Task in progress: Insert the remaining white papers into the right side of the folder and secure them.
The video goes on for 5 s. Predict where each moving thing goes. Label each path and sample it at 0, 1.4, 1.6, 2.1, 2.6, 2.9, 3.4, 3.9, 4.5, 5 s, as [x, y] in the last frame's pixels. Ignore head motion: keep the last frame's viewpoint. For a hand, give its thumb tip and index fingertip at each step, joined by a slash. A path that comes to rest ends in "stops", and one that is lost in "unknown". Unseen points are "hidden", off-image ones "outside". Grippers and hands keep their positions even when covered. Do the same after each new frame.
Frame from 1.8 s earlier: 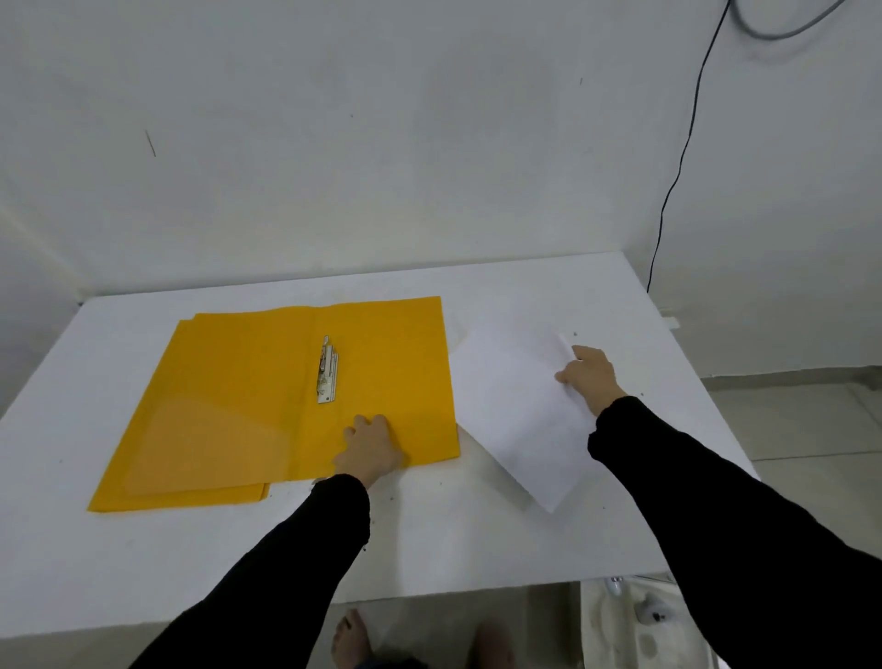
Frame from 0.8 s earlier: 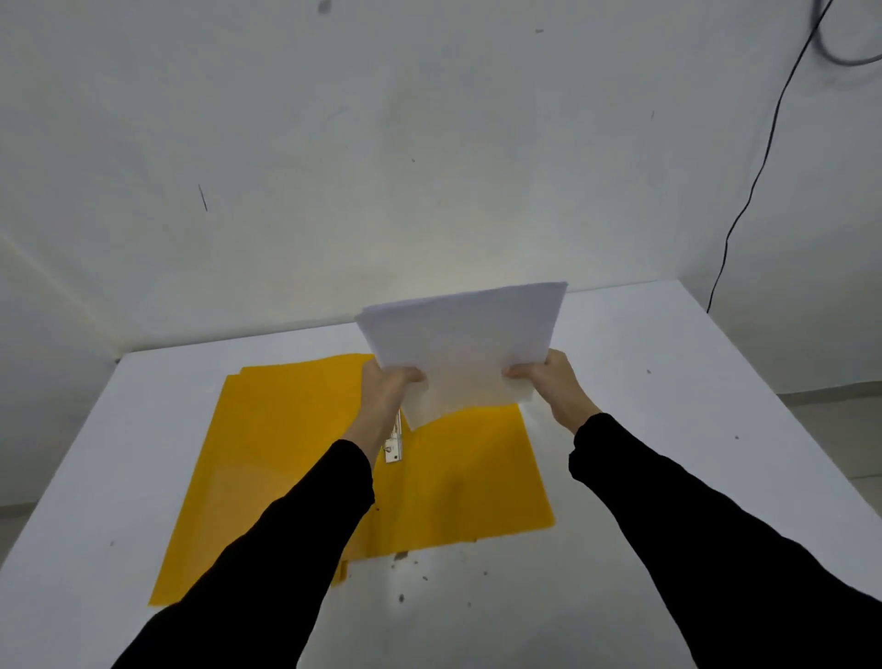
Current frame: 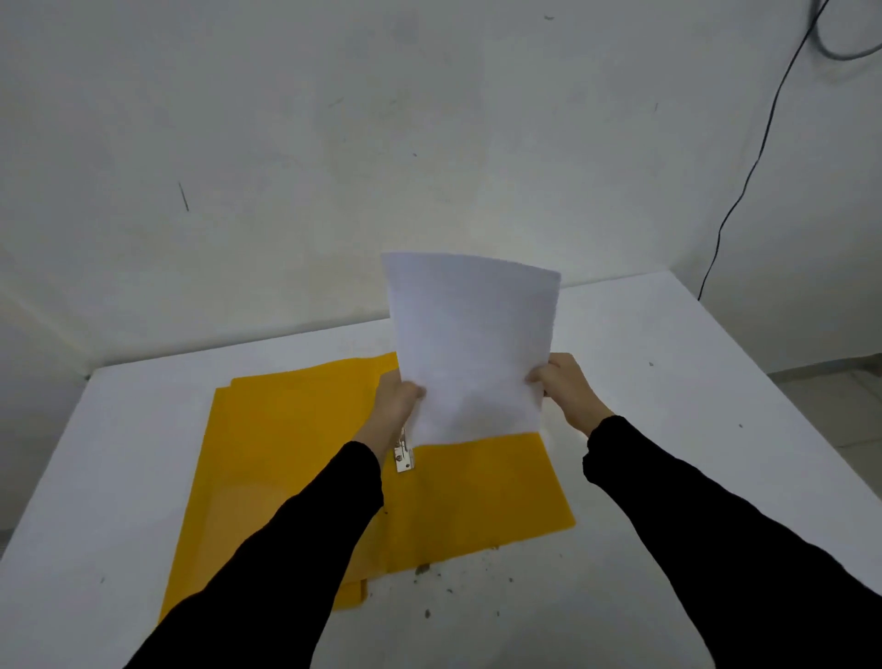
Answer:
stack of white papers: [473, 352] [465, 433] [465, 433] [463, 436] [463, 435] [458, 436] [469, 428] stops
left hand: [421, 392]/[426, 375] [396, 450]/[389, 445] [396, 453]/[391, 447] [393, 456]/[393, 446] [394, 453]/[392, 445] [394, 454]/[392, 444] [400, 455]/[379, 428] [400, 459]/[376, 423] [399, 455]/[388, 426] [396, 457]/[391, 428]
right hand: [530, 381]/[526, 383] [504, 426]/[498, 418] [502, 423]/[504, 424] [504, 432]/[526, 406] [503, 428]/[518, 408] [480, 433]/[468, 410] [403, 416]/[396, 388] [400, 408]/[382, 395] [386, 431]/[406, 431] [390, 453]/[408, 453]

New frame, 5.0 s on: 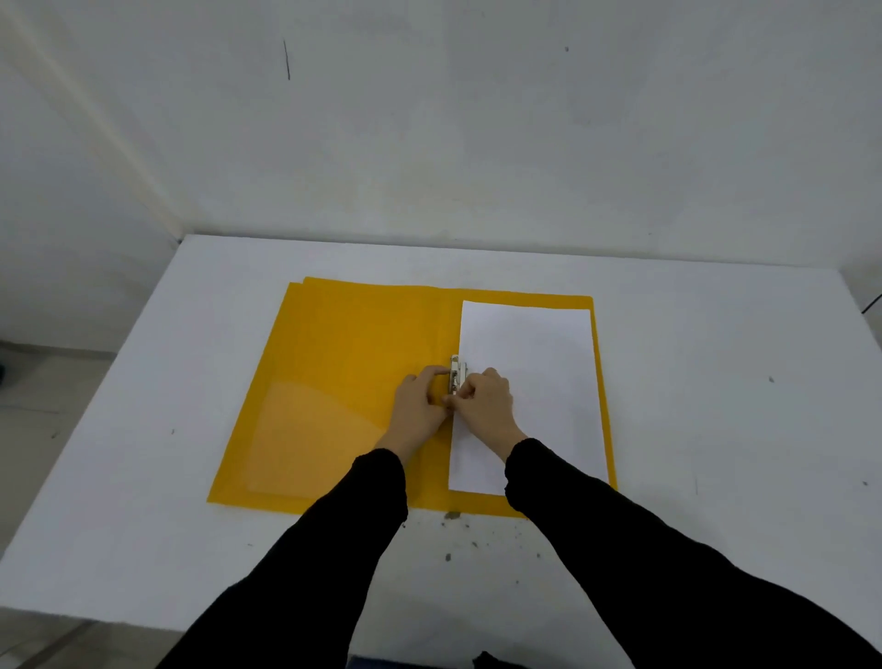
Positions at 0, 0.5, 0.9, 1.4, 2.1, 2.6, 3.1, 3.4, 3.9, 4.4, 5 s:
yellow folder with metal clip: [386, 389] [386, 389] [386, 389] [386, 389] [386, 389] [386, 389] [386, 389] [386, 389] [389, 405] [366, 402] [510, 409]
left hand: [448, 402]/[450, 371] [450, 378]/[442, 377] [448, 381]/[440, 383] [454, 387]/[440, 386] [371, 388]/[365, 366] [282, 396]/[251, 369] [285, 404]/[260, 386] [297, 403]/[267, 386] [300, 394]/[291, 384] [351, 356]/[359, 339] [572, 369]/[542, 360]
right hand: [444, 396]/[462, 402] [444, 405]/[461, 401] [440, 405]/[462, 400] [447, 403]/[457, 403] [473, 407]/[482, 391] [436, 419]/[438, 377] [426, 416]/[434, 378] [428, 415]/[435, 377] [427, 429]/[433, 382] [429, 399]/[426, 378] [578, 320]/[538, 324]

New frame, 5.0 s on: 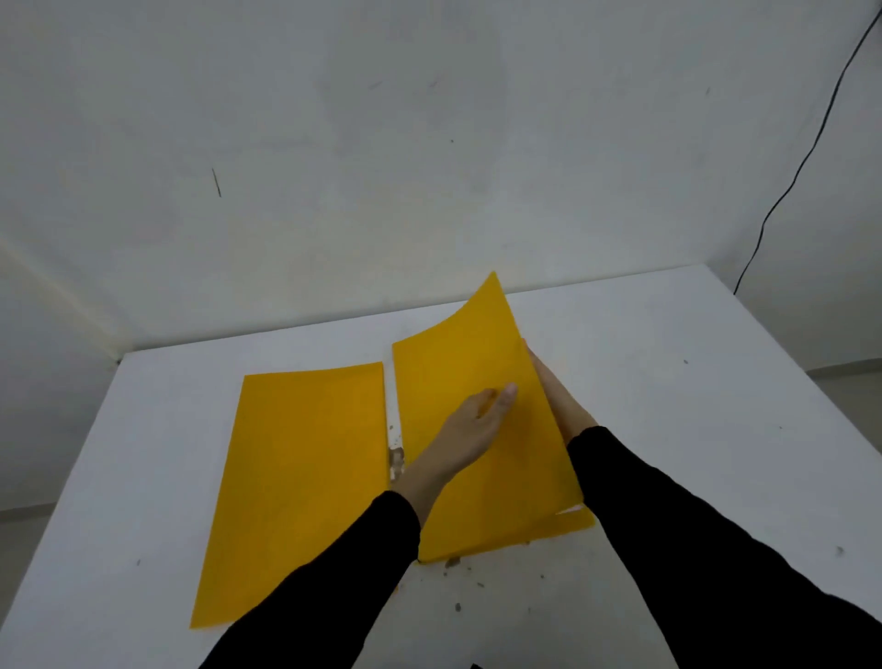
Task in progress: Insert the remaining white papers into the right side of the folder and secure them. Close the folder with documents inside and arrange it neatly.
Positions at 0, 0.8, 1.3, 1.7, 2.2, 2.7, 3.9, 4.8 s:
yellow folder with metal clip: [482, 435] [477, 441] [454, 431] [348, 469] [333, 478] [347, 480] [340, 359] [252, 438]
second yellow folder: [300, 476] [300, 476] [300, 476] [300, 476] [300, 476] [300, 476] [296, 275] hidden
left hand: [524, 385]/[499, 386] [428, 439]/[400, 418] [405, 417]/[396, 402] [276, 460]/[273, 445] [236, 479]/[241, 482] [249, 488]/[251, 470] [259, 444]/[249, 391] [139, 459]/[150, 453]
right hand: [519, 344]/[487, 356] [544, 413]/[546, 398] [502, 401]/[520, 388] [418, 439]/[412, 433] [381, 445]/[394, 409] [377, 446]/[395, 434] [383, 391]/[386, 360] [291, 431]/[298, 406]

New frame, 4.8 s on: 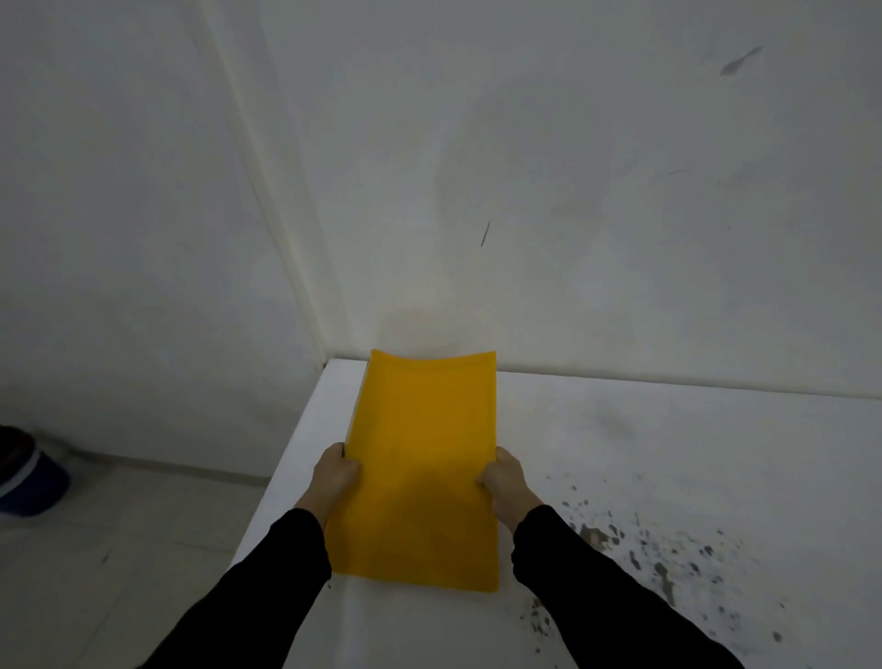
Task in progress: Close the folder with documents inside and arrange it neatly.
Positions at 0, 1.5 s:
yellow folder with metal clip: [422, 469] [377, 454]
left hand: [352, 465]/[359, 461] [324, 450]/[301, 425]
right hand: [480, 476]/[483, 452] [437, 459]/[438, 450]

